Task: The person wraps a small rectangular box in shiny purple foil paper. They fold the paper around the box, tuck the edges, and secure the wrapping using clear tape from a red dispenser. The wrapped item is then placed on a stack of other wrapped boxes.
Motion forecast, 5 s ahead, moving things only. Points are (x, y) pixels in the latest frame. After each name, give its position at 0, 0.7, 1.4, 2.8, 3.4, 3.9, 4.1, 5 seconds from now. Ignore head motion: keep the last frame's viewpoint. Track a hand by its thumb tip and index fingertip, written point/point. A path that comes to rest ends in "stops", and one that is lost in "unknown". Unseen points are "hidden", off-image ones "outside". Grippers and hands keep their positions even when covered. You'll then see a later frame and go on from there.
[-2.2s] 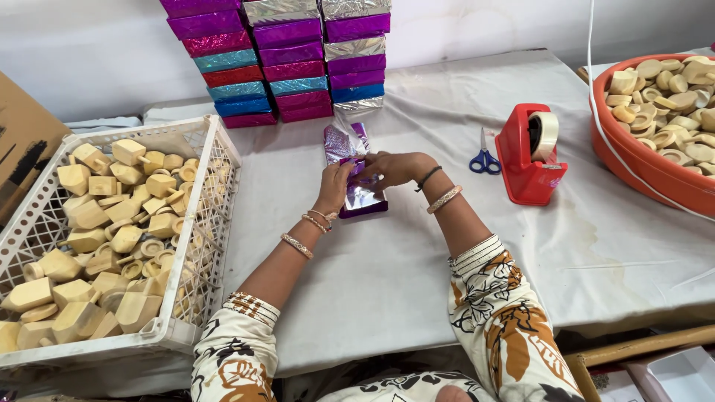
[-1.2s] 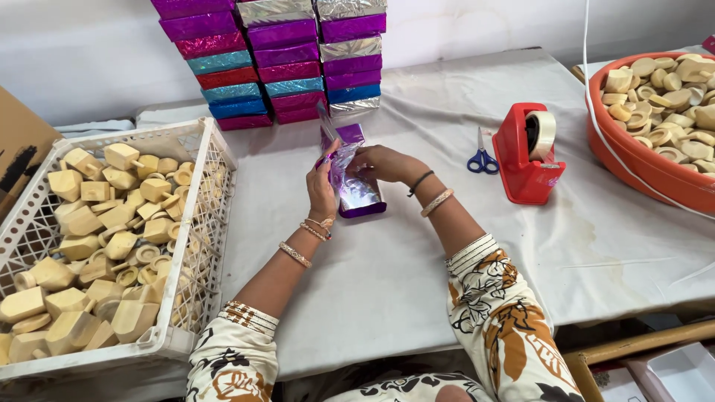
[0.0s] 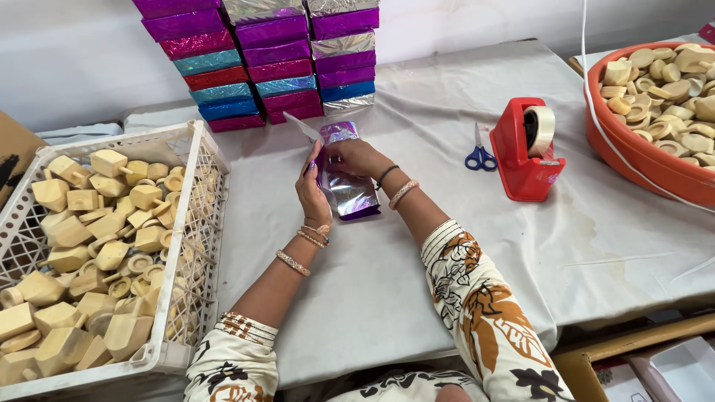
small box in purple and silver foil wrapping: (347, 172) (345, 173) (332, 178) stops
left hand: (310, 167)/(318, 143) (311, 164)/(315, 143) (322, 177)/(322, 169) (317, 171)/(310, 170) (316, 163)/(318, 156) (323, 145)/(319, 142) (324, 142)/(321, 138) (323, 163)/(315, 139)

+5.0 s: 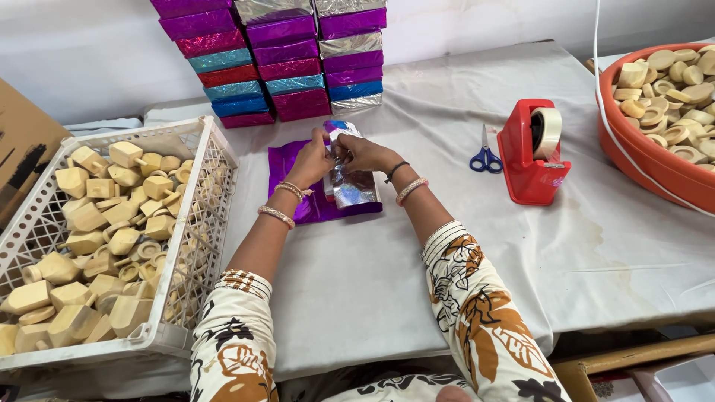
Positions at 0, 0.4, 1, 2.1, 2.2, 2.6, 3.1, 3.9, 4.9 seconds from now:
left hand: (331, 160)/(325, 136) (333, 164)/(326, 135) (330, 165)/(321, 142) (320, 165)/(316, 152) (325, 165)/(317, 154) (302, 155)/(292, 151) (290, 171)/(275, 169) (338, 130)/(333, 135) (357, 148)/(358, 149)
right hand: (343, 171)/(340, 155) (342, 171)/(340, 154) (340, 173)/(338, 157) (339, 174)/(333, 161) (339, 174)/(333, 161) (337, 173)/(331, 159) (339, 172)/(333, 158) (341, 175)/(343, 145) (352, 130)/(353, 129)

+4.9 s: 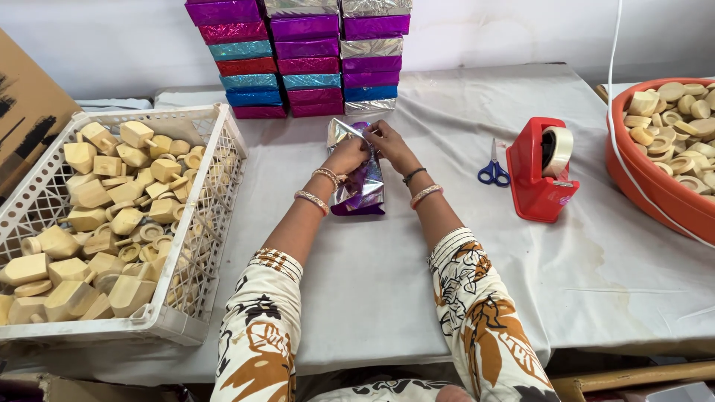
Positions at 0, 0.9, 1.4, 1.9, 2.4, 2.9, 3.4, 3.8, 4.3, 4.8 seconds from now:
left hand: (366, 154)/(367, 155) (382, 196)/(379, 182) (386, 197)/(382, 179) (387, 194)/(385, 187) (332, 136)/(332, 137) (335, 122)/(332, 119) (369, 169)/(365, 152) (377, 180)/(367, 150) (382, 183)/(372, 143) (376, 174)/(375, 142)
right hand: (364, 135)/(365, 134) (367, 139)/(373, 133) (367, 146)/(361, 142) (366, 171)/(359, 144) (366, 178)/(359, 147) (371, 178)/(364, 148) (373, 175)/(365, 145) (376, 172)/(365, 143) (383, 152)/(379, 125) (539, 106)/(543, 111)

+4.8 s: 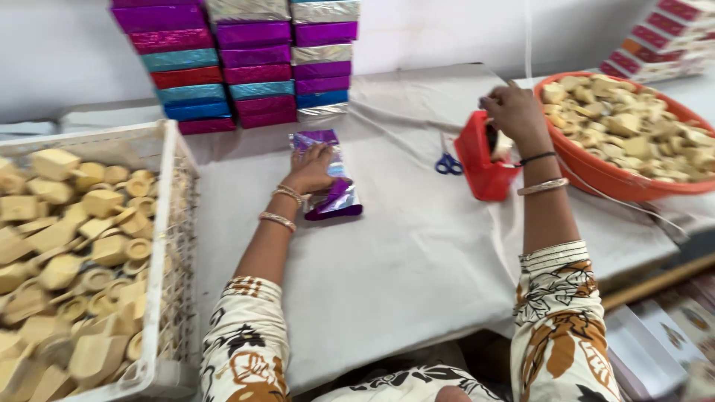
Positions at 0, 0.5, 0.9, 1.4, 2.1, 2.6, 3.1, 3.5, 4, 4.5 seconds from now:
piece of clear tape: hidden hidden (509, 163) (512, 168) (510, 171) (445, 175) (338, 161) (337, 162) (339, 156) (341, 154)
left hand: (336, 179)/(329, 146) (348, 183)/(330, 146) (335, 181)/(329, 146) (337, 181)/(330, 147) (350, 182)/(330, 147) stops
right hand: (481, 99)/(484, 104) (511, 156)/(518, 165) (513, 156)/(515, 160) (517, 162)/(527, 156) (517, 172)/(515, 174) (448, 178)/(448, 176) (342, 156)/(345, 159) (340, 159)/(344, 161) (339, 154)/(352, 147) (343, 149)/(352, 151)

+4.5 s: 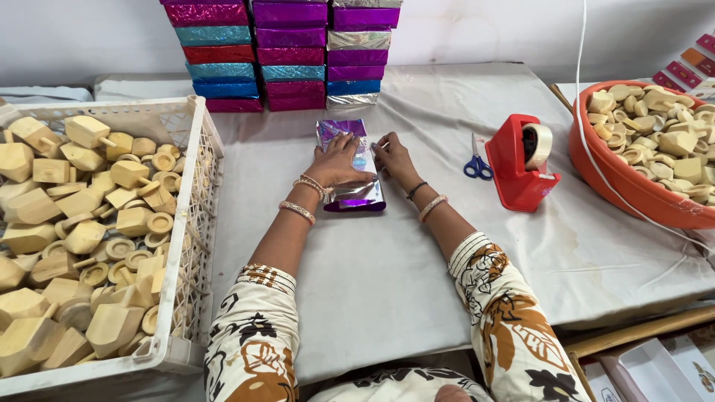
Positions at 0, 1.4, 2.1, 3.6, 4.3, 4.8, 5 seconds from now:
small box in purple and silver foil wrapping: (349, 165) (352, 143) (355, 147) stops
left hand: (373, 182)/(357, 139) (350, 138)/(311, 89) (351, 125)/(322, 93) (348, 122)/(330, 94) (348, 117)/(330, 95) stops
right hand: (373, 145)/(381, 147) (370, 137)/(375, 106) (355, 152)/(365, 107) (371, 126)/(391, 93) (368, 126)/(382, 122) (372, 118)/(379, 112) (376, 113)/(380, 106)

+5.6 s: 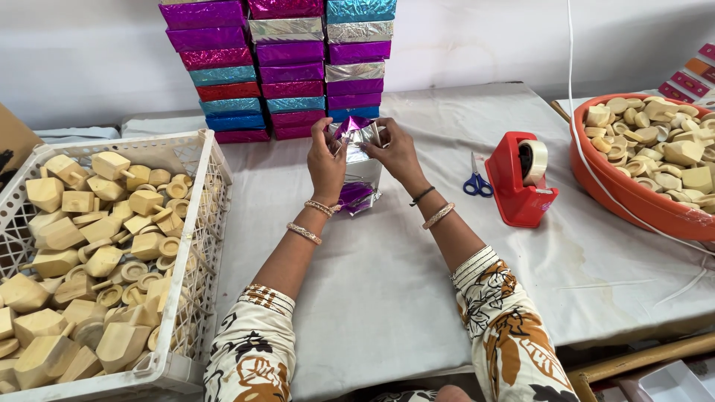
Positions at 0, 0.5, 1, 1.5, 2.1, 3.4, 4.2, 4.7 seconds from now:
left hand: (346, 142)/(329, 118) (339, 125)/(331, 118) (341, 141)/(331, 132) (350, 145)/(325, 115) (352, 140)/(342, 120) (359, 137)/(352, 129) (359, 133)/(356, 124) (347, 127)/(357, 121)

